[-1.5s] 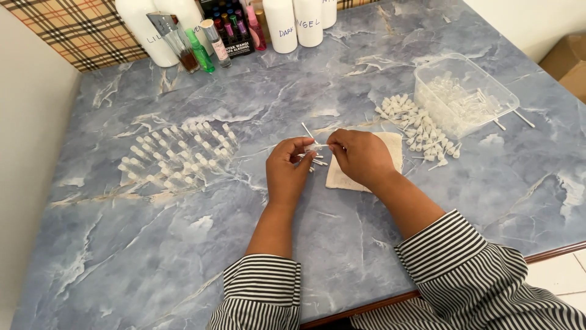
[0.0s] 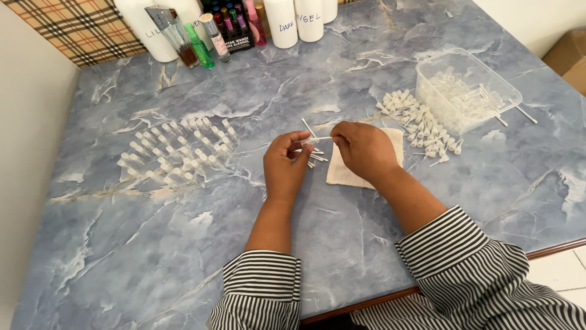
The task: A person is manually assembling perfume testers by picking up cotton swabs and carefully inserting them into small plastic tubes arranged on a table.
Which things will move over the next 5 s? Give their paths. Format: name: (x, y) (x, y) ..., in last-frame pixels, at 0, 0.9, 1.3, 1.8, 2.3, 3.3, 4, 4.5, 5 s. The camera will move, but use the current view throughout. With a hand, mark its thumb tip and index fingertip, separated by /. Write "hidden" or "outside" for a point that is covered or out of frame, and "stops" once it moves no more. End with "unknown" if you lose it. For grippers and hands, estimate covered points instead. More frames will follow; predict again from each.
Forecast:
small clear plastic tube: (307, 141) (280, 147) (289, 159) (294, 157) (295, 152) (401, 115) (402, 111) (402, 103) hidden
white cotton swab: (323, 138) (312, 155) hidden hidden hidden hidden hidden hidden hidden
left hand: (312, 148)/(309, 136) (288, 151)/(282, 141) (295, 166)/(291, 156) (298, 163)/(299, 149) (297, 164)/(295, 146) (398, 123)/(405, 106) (403, 123)/(407, 107) (405, 113)/(408, 96) (355, 101)/(354, 96)
right hand: (338, 139)/(336, 138) (316, 159)/(313, 151) (308, 179)/(303, 173) (311, 172)/(304, 165) (313, 165)/(309, 162) (409, 118)/(402, 113) (412, 118)/(403, 113) (413, 107)/(407, 99) (368, 108)/(363, 98)

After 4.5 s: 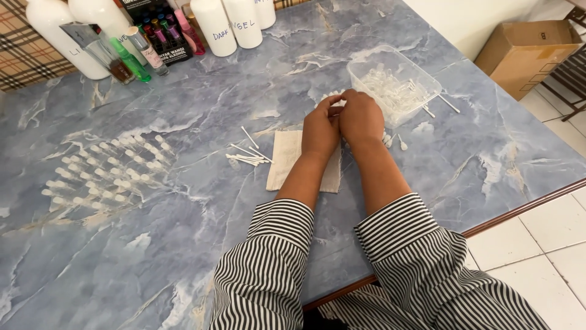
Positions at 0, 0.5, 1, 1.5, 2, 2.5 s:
white plastic tester cap with thin stem: hidden hidden (248, 161) (251, 166) (221, 167) (232, 165)
white cotton swab: hidden hidden (256, 153) (263, 151) (246, 165) (251, 165)
left hand: (341, 115)/(342, 98) (288, 107)/(289, 102) (249, 161)/(246, 152) (253, 169)/(251, 161) (218, 169)/(217, 164) (229, 167)/(228, 162)
right hand: (350, 107)/(344, 100) (298, 113)/(290, 105) (265, 156)/(261, 146) (277, 154)/(281, 154) (264, 165)/(259, 164) (260, 166)/(256, 163)

